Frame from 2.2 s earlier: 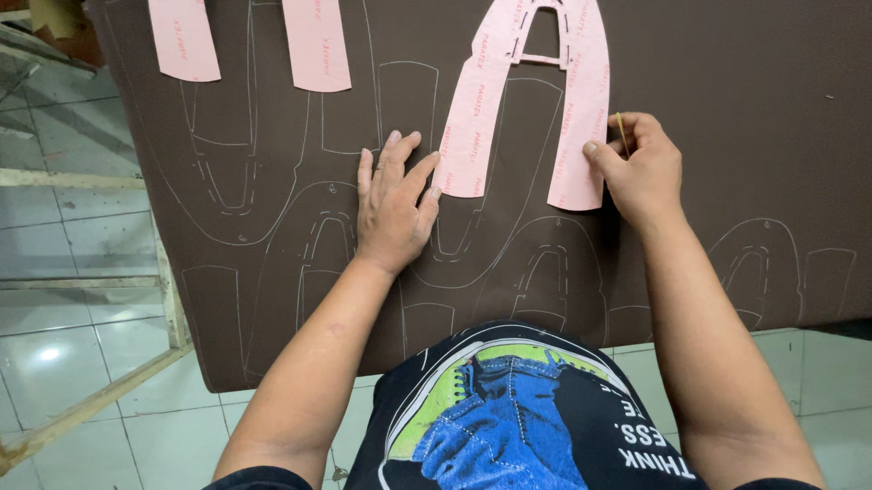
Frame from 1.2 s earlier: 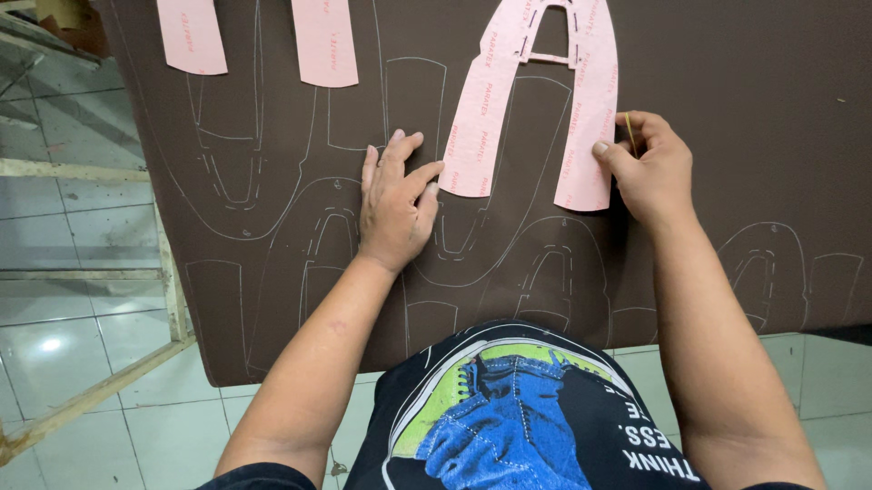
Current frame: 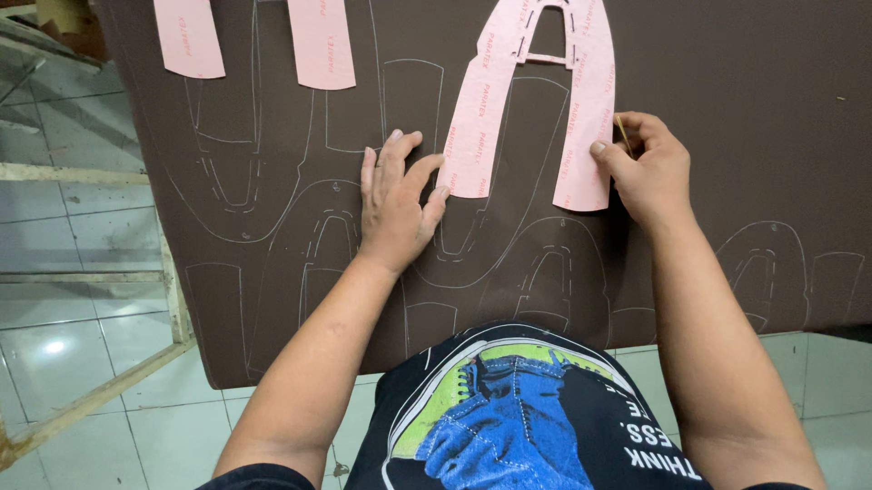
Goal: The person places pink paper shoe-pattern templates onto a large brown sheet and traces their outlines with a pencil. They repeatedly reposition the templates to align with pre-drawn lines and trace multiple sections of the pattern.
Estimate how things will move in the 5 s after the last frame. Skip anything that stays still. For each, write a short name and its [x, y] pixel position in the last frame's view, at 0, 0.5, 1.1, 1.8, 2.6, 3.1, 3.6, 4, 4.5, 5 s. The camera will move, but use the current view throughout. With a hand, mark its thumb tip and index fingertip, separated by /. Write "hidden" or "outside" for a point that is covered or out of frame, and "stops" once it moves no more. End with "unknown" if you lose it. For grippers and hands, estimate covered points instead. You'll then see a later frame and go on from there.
thin gold tracing pencil: [623, 133] [624, 135] [433, 150] [484, 44] outside [624, 195] [625, 211] [585, 216] [585, 151] [595, 66]
left hand: [446, 190]/[444, 163] [527, 189]/[498, 138] [570, 176]/[575, 134] [556, 188]/[567, 130] [561, 190]/[570, 128] [561, 191]/[567, 129] [558, 186]/[572, 129] [547, 183]/[567, 129] [553, 190]/[562, 130] [564, 195]/[573, 130]
right hand: [598, 146]/[616, 121] [595, 147]/[614, 129] [424, 164]/[431, 160] [478, 41]/[484, 44] outside [635, 192]/[633, 192] [624, 211]/[627, 208] [577, 217]/[578, 211] [585, 154]/[592, 149] [596, 64]/[601, 65]

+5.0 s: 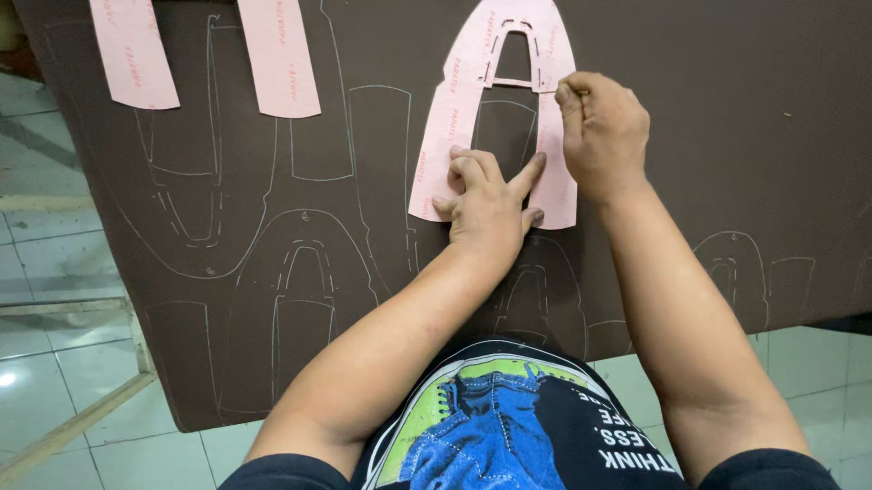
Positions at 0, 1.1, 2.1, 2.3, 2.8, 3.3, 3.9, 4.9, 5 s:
thin gold tracing pencil: [560, 91] [543, 32] [506, 83] [506, 84] [494, 94] [476, 219] [430, 223] [498, 49] [498, 49]
left hand: [537, 215]/[542, 152] [538, 214]/[542, 152] [532, 213]/[543, 150] [531, 214]/[542, 150] [453, 185]/[464, 140] [442, 187]/[459, 141] [436, 184]/[455, 111] [463, 126]/[455, 88] [469, 122]/[464, 93]
right hand: [561, 90]/[566, 90] [549, 23]/[550, 25] [508, 83]/[512, 80] [505, 87]/[510, 83] [499, 104]/[497, 97] [486, 231]/[486, 222] [445, 238]/[437, 228] [505, 35]/[508, 40] [510, 26]/[513, 33]

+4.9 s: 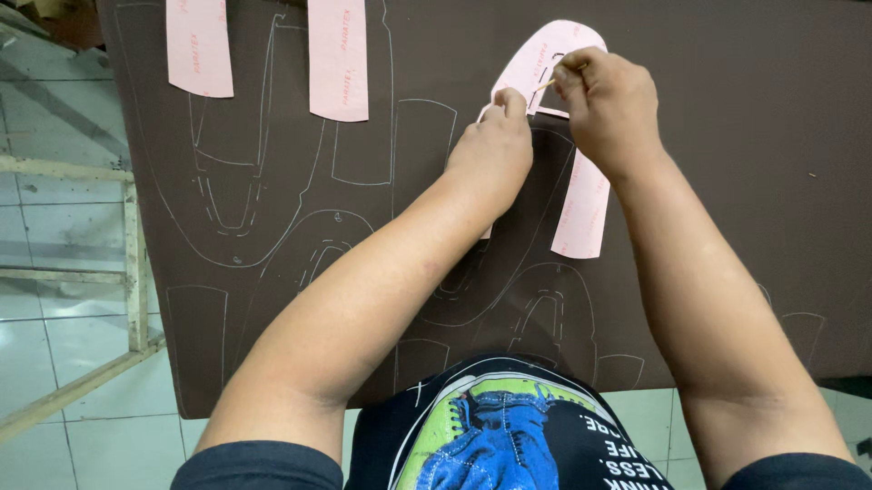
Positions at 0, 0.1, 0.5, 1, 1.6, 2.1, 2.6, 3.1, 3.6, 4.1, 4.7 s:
thin gold tracing pencil: [550, 80] [550, 80] [556, 70] [569, 51] [582, 49] [592, 49] [601, 70] [600, 102] [609, 115] [560, 103] [635, 133]
left hand: [503, 148]/[500, 111] [509, 145]/[507, 117] [513, 148]/[522, 108] [509, 154]/[538, 95] [511, 153]/[543, 96] [523, 150]/[577, 126] [519, 154]/[577, 125] [504, 151]/[552, 105] [504, 144]/[520, 114] [505, 140]/[507, 120] [479, 196]/[487, 116]
right hand: [560, 68]/[562, 73] [566, 60]/[567, 67] [570, 51]/[572, 58] [587, 31]/[584, 35] [602, 21]/[599, 31] [603, 31]/[602, 35] [612, 60]/[611, 63] [610, 96]/[609, 99] [620, 106]/[616, 109] [565, 99]/[561, 95] [629, 134]/[633, 124]

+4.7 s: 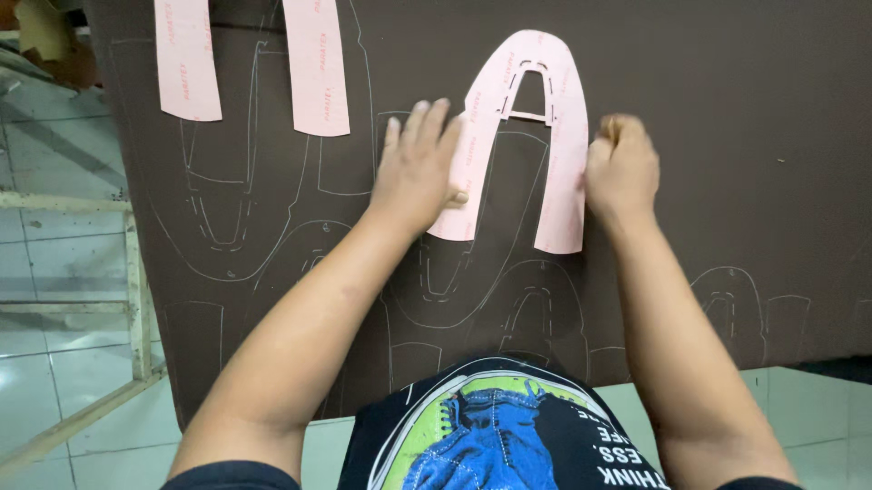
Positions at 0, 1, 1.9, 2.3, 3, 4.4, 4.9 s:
pink U-shaped paper shoe template: [527, 117] [601, 118] [653, 273] [649, 270] [651, 263] stops
thin gold tracing pencil: [604, 131] [669, 233] [745, 249] [746, 252] [745, 243] [736, 240] [728, 240]
left hand: [460, 199]/[461, 123] [512, 229]/[520, 209] [594, 302]/[591, 253] [588, 296]/[588, 250] [598, 300]/[594, 255] [600, 302]/[594, 260] [606, 308]/[595, 259]
right hand: [598, 132]/[601, 122] [654, 231]/[640, 221] [709, 255]/[718, 247] [712, 253]/[719, 248] [717, 244]/[721, 239] [708, 241]/[716, 241] [706, 243]/[721, 246]

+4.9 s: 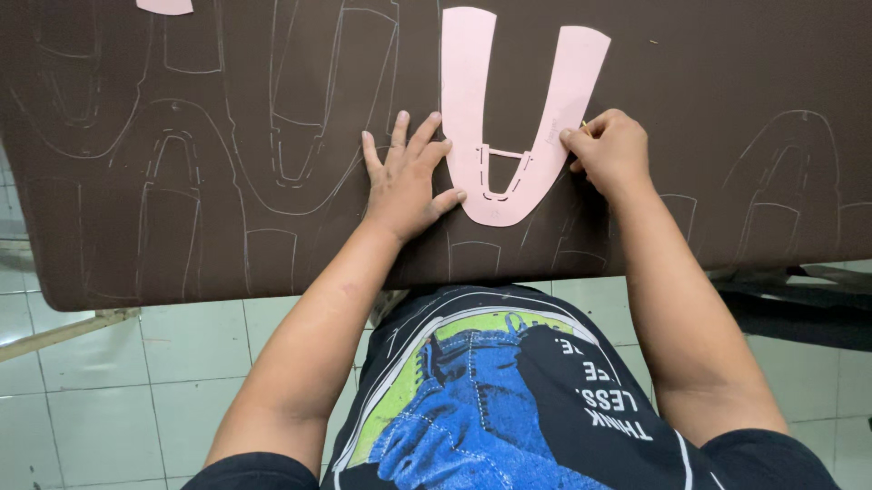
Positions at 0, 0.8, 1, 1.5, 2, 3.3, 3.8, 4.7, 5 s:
thin gold tracing pencil: [586, 128] [623, 63] stops
left hand: [462, 199]/[449, 147] [482, 227]/[456, 163] [483, 227]/[451, 163] [479, 228]/[447, 158] [480, 229]/[458, 174] [455, 210]/[451, 175] [477, 226]/[453, 172] [486, 229]/[454, 178] [486, 228]/[458, 179]
right hand: [564, 132]/[583, 137] [583, 99]/[605, 36] [583, 101]/[607, 38] [585, 103]/[608, 44] [585, 100]/[604, 43] [582, 95]/[609, 36] [585, 98]/[612, 43] stops

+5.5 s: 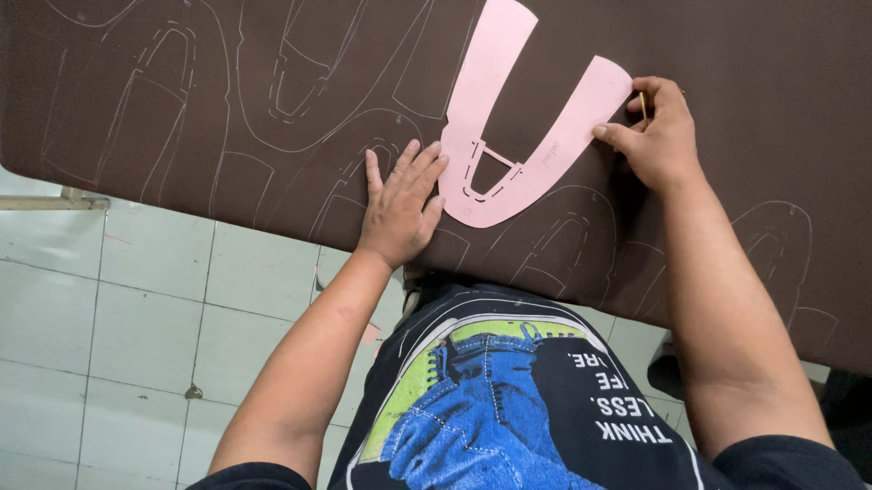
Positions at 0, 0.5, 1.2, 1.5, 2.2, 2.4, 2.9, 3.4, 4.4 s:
thin gold tracing pencil: [643, 106] [640, 108] [644, 101] [642, 105] [554, 86] [449, 125] [445, 103] outside [548, 6]
left hand: [441, 201]/[444, 159] [419, 196]/[424, 142] [455, 216]/[451, 165] [456, 220]/[447, 163] [469, 195]/[455, 163] [478, 203]/[468, 160] [475, 152]/[467, 160] [457, 170]/[463, 81] [433, 191]/[469, 67]
right hand: [593, 126]/[635, 78] [592, 130]/[635, 85] [596, 125]/[636, 80] [596, 124]/[633, 79] [552, 90]/[546, 89] [457, 119]/[455, 114] [444, 108]/[446, 107] outside [544, 7]/[548, 6]

